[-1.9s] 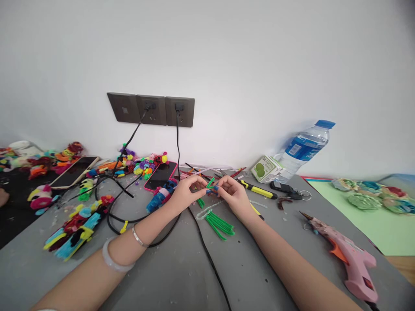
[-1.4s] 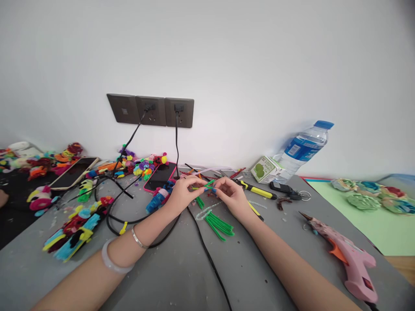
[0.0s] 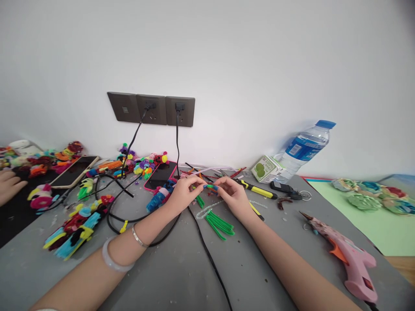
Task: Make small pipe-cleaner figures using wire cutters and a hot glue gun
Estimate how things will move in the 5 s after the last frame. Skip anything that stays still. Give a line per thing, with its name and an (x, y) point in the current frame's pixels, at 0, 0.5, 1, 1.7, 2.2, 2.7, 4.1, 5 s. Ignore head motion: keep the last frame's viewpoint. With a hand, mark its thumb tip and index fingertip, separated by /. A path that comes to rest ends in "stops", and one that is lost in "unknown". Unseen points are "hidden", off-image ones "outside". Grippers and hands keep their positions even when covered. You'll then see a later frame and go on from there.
pink hot glue gun: (344, 251) (344, 251) (344, 251) (344, 251) (344, 251) (344, 251) hidden (260, 181)

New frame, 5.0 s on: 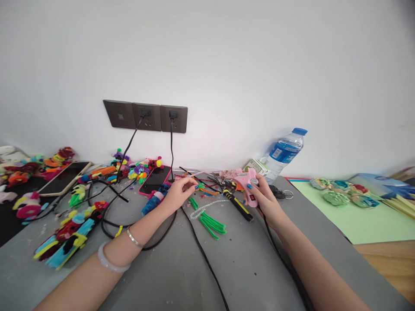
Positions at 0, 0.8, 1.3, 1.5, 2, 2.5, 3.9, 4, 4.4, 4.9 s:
pink hot glue gun: (247, 182) (255, 179) (254, 182) (256, 182) (255, 183) (254, 186) (245, 185) (241, 187) (237, 188) (236, 188)
right hand: (247, 184)/(246, 176) (253, 180)/(252, 188) (252, 185)/(253, 177) (251, 189)/(255, 179) (258, 190)/(251, 178) (260, 192)/(249, 186) (251, 187)/(246, 193) (247, 188)/(243, 192) (242, 191)/(240, 193) (241, 193)/(234, 181)

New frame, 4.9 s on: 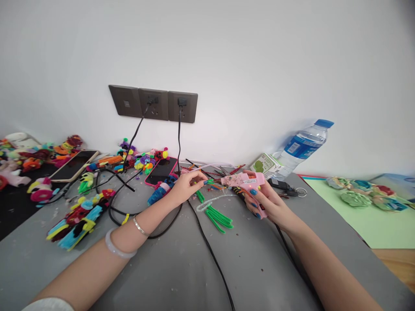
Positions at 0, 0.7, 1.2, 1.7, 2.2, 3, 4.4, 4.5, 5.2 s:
pink hot glue gun: (246, 182) (247, 182) (246, 183) (252, 183) (255, 180) (253, 184) (252, 186) (250, 186) (248, 187)
right hand: (252, 188)/(244, 174) (253, 187)/(244, 174) (252, 189)/(243, 182) (253, 187)/(253, 202) (256, 183)/(256, 196) (251, 186)/(258, 203) (252, 190)/(252, 204) (251, 190)/(252, 205) (248, 190)/(254, 209)

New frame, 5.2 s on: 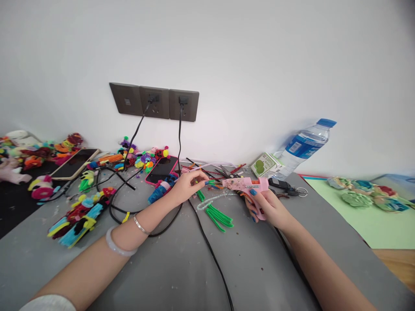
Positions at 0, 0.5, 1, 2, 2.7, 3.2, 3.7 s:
short green pipe-cleaner piece: (211, 182) (212, 182) (211, 181) hidden (207, 192) stops
pink hot glue gun: (249, 187) (249, 187) (259, 181) (367, 217) (332, 229) (328, 228) (324, 226)
left hand: (206, 182)/(208, 182) (206, 181)/(208, 181) (205, 180)/(208, 180) (205, 188)/(209, 187) (206, 186)/(211, 187) (133, 131)/(139, 128) (105, 153)/(103, 154)
right hand: (249, 190)/(254, 208) (248, 190)/(257, 210) (258, 185)/(256, 200) (366, 213)/(342, 215) (333, 235)/(308, 227) unknown

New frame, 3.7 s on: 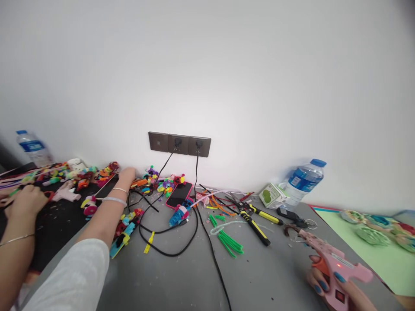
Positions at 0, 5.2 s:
left hand: (136, 177)/(135, 177) (285, 263)/(302, 270)

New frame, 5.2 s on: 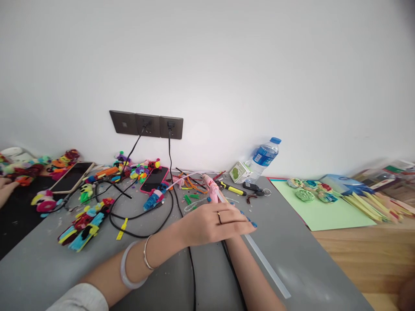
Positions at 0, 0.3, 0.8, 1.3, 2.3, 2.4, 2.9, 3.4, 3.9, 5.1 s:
short green pipe-cleaner piece: (194, 197) (194, 197) (194, 197) (194, 197) (194, 197) (194, 197) (193, 197) (193, 198) (193, 197) (195, 186)
pink hot glue gun: hidden hidden hidden (222, 185) (237, 177) (236, 180) (232, 180) stops
long translucent glue stick: (261, 257) (242, 258) (254, 242) (277, 213) (262, 181) (260, 182) (256, 182) (258, 185) (257, 184) (258, 181)
left hand: (238, 227)/(251, 229) (231, 223)/(231, 225) (230, 219)/(245, 217) (217, 198)/(230, 195) (187, 195)/(190, 192) (186, 195)/(190, 193) (184, 199)/(190, 196) (183, 200)/(188, 199) (188, 198)/(190, 196) (193, 187)/(193, 186)

